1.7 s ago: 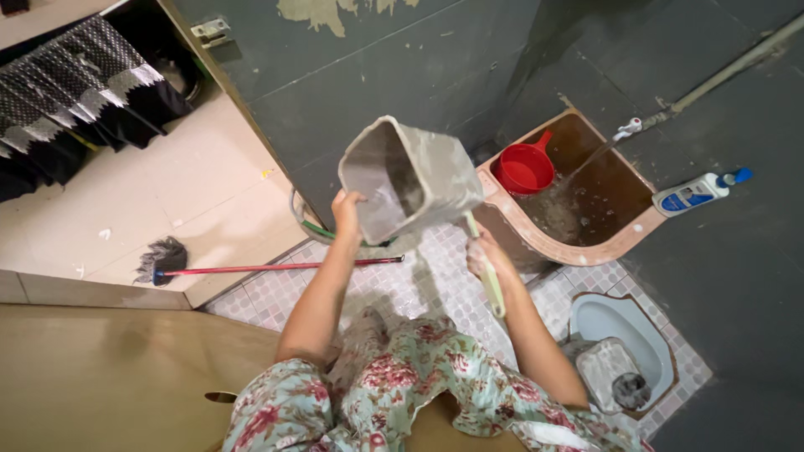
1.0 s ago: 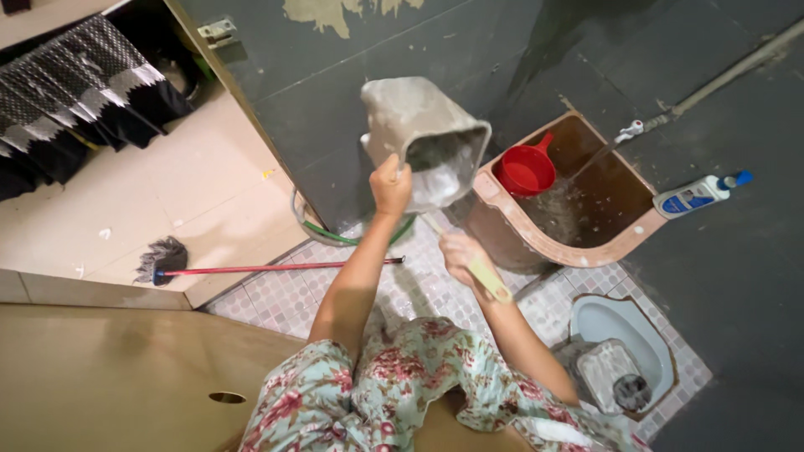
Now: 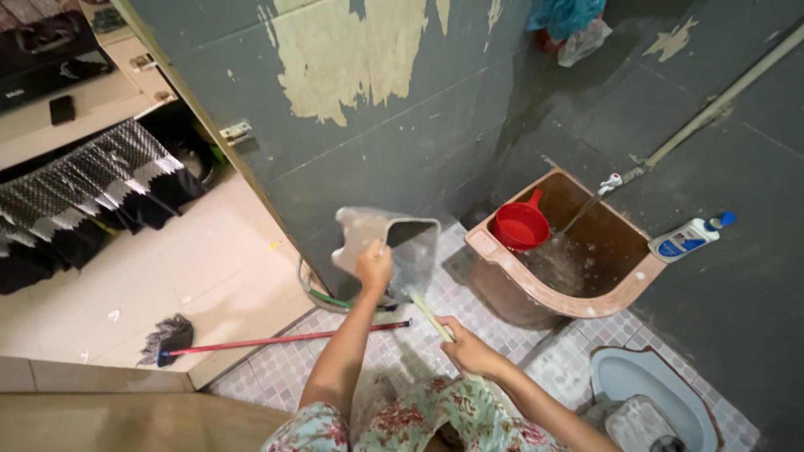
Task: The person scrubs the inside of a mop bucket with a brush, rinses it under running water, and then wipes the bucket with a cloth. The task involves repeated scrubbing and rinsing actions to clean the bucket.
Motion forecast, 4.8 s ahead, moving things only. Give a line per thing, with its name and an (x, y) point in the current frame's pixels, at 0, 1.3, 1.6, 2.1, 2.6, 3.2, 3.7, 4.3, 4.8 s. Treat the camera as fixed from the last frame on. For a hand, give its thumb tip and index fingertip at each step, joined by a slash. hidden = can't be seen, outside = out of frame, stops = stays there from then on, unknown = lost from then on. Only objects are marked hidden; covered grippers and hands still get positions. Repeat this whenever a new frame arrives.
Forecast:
grey square plastic bucket: (389, 251) (389, 253) (375, 265) (378, 289) (396, 262) (357, 264) (347, 260) (380, 256) (335, 273)
long-handled scrub brush with blue bristles: (436, 324) (424, 315) (427, 310) (440, 315) (429, 307) (428, 333) (429, 333) (403, 326) (372, 326)
left hand: (389, 246)/(385, 246) (395, 268)/(392, 261) (388, 273)/(382, 269) (381, 286)/(378, 283) (389, 268)/(384, 264) (361, 268)/(355, 272) (350, 262)/(343, 266) (367, 267)/(361, 270) (322, 282)/(316, 280)
right hand: (443, 345)/(433, 320) (423, 336)/(413, 309) (431, 333)/(424, 322) (450, 337)/(437, 315) (443, 333)/(429, 299) (449, 358)/(427, 324) (451, 362)/(423, 322) (411, 343)/(399, 307) (385, 351)/(367, 318)

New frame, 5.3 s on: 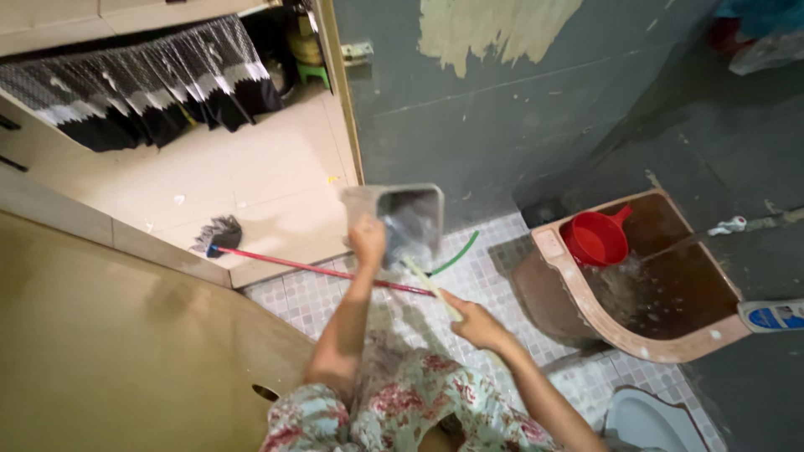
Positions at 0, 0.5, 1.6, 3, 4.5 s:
grey square plastic bucket: (396, 223) (399, 222) (419, 220) (417, 227) (424, 227)
left hand: (376, 220)/(373, 224) (390, 219)/(386, 216) (409, 225)/(403, 218) (407, 231)/(402, 224) (407, 231)/(403, 221)

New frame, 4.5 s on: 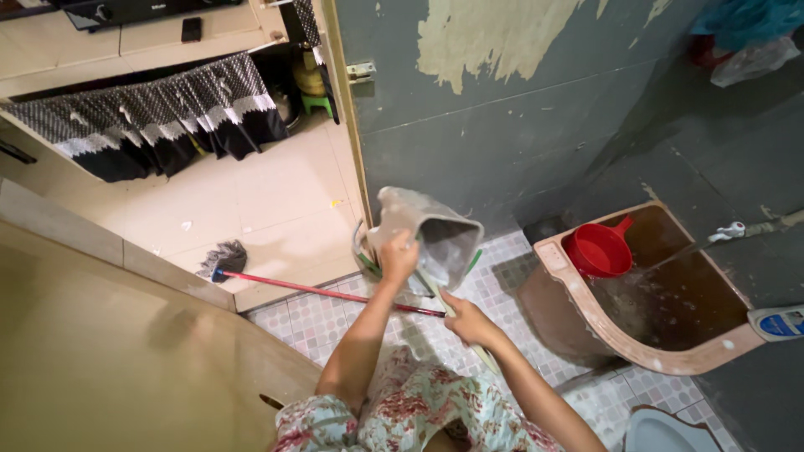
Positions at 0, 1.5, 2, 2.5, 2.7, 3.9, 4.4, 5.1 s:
grey square plastic bucket: (427, 236) (369, 233) (331, 205) (199, 145) (150, 115) outside outside outside
long-handled scrub brush with blue bristles: (442, 300) (424, 294) (368, 253) (254, 174) (203, 150) (50, 58) (12, 66) outside
left hand: (411, 241)/(406, 231) (357, 234)/(352, 229) (308, 212)/(303, 214) (175, 156)/(170, 158) (127, 127)/(118, 124) outside outside outside
right hand: (448, 323)/(435, 288) (442, 317)/(419, 283) (378, 270)/(361, 248) (278, 187)/(252, 169) (218, 160)/(195, 144) (66, 63)/(39, 59) (34, 63)/(6, 67) outside

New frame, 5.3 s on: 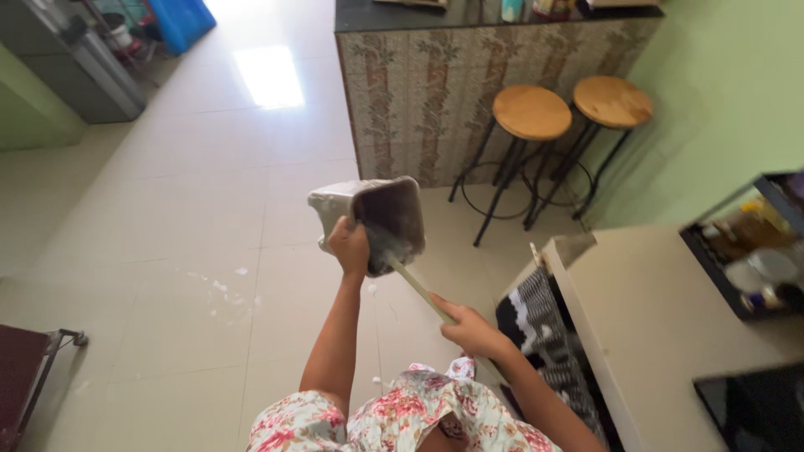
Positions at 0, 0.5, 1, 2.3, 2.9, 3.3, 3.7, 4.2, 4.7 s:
grey square plastic bucket: (371, 223) (379, 149) (362, 141) (305, 212) (328, 202) (322, 230) (304, 309) (273, 426) (274, 447)
long-handled scrub brush with blue bristles: (431, 301) (435, 189) (418, 158) (396, 195) (392, 204) (385, 228) (367, 289) (335, 392) (355, 382)
left hand: (357, 225)/(355, 229) (362, 153)/(359, 156) (348, 151)/(347, 155) (300, 224)/(304, 230) (321, 220)/(321, 226) (315, 249)/(317, 257) (295, 333)/(301, 344) outside outside
right hand: (443, 328)/(428, 291) (449, 200)/(428, 183) (434, 167)/(406, 158) (426, 192)/(394, 193) (408, 207)/(379, 206) (398, 231)/(367, 230) (383, 292)/(352, 293) (360, 390)/(318, 398) (390, 358)/(356, 376)

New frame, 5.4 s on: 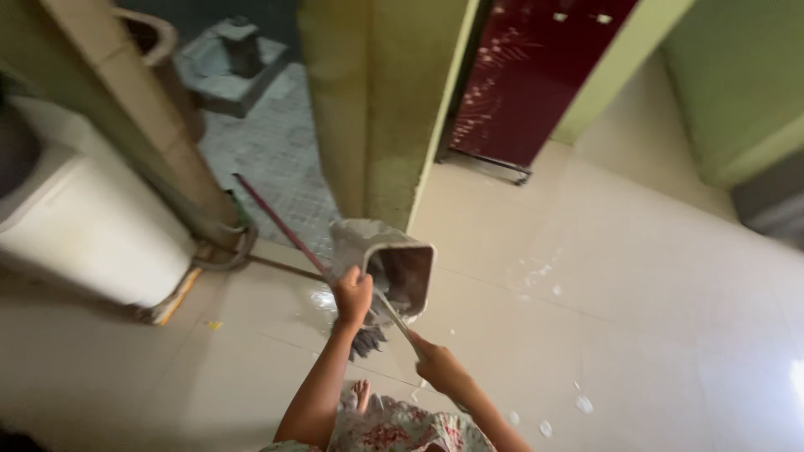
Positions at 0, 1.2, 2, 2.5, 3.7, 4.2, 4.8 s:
grey square plastic bucket: (383, 269) (183, 181) (196, 103) (204, 43) outside outside outside
long-handled scrub brush with blue bristles: (406, 331) (206, 242) (205, 152) (243, 89) (224, 8) outside outside
left hand: (363, 275)/(356, 283) (156, 187)/(147, 195) (172, 105)/(164, 108) (191, 45)/(189, 49) outside outside outside
right hand: (420, 364)/(409, 328) (226, 265)/(212, 234) (211, 173)/(205, 144) (253, 112)/(246, 89) (233, 28)/(231, 12) outside (223, 17)/(223, 4)

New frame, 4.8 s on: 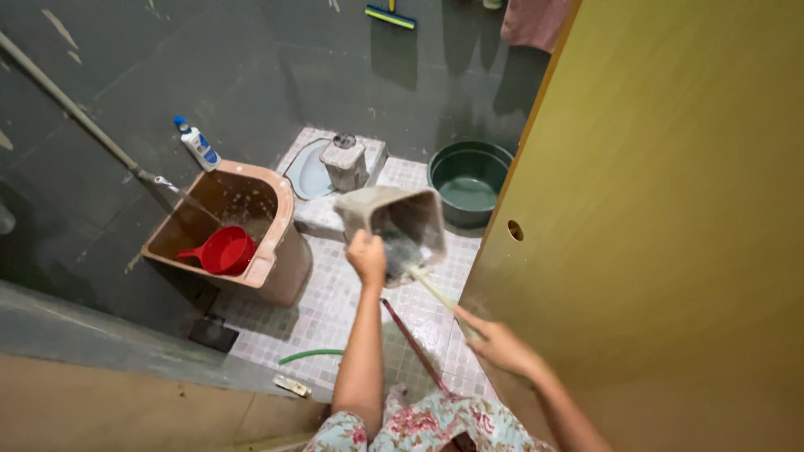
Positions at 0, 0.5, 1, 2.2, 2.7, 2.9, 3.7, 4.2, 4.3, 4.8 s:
grey square plastic bucket: (392, 232) (373, 223) (398, 246) (361, 236) (351, 228) (306, 230) (306, 231) (316, 233) (343, 220) (341, 223)
long-handled scrub brush with blue bristles: (446, 303) (439, 280) (438, 285) (407, 282) (382, 271) (384, 273) (378, 266) (386, 261) (382, 255) (388, 280)
left hand: (375, 236)/(370, 245) (358, 226)/(355, 233) (377, 238)/(374, 240) (348, 245)/(346, 251) (331, 244)/(329, 251) (303, 248)/(303, 254) (300, 245)/(300, 254) (310, 248)/(308, 254) (322, 241)/(320, 249) (328, 240)/(323, 250)
right hand: (468, 344)/(457, 308) (468, 319)/(453, 284) (458, 303)/(438, 283) (424, 306)/(408, 278) (397, 296)/(379, 271) (414, 297)/(391, 272) (413, 289)/(389, 266) (413, 282)/(391, 261) (399, 272)/(382, 251) (394, 291)/(380, 265)

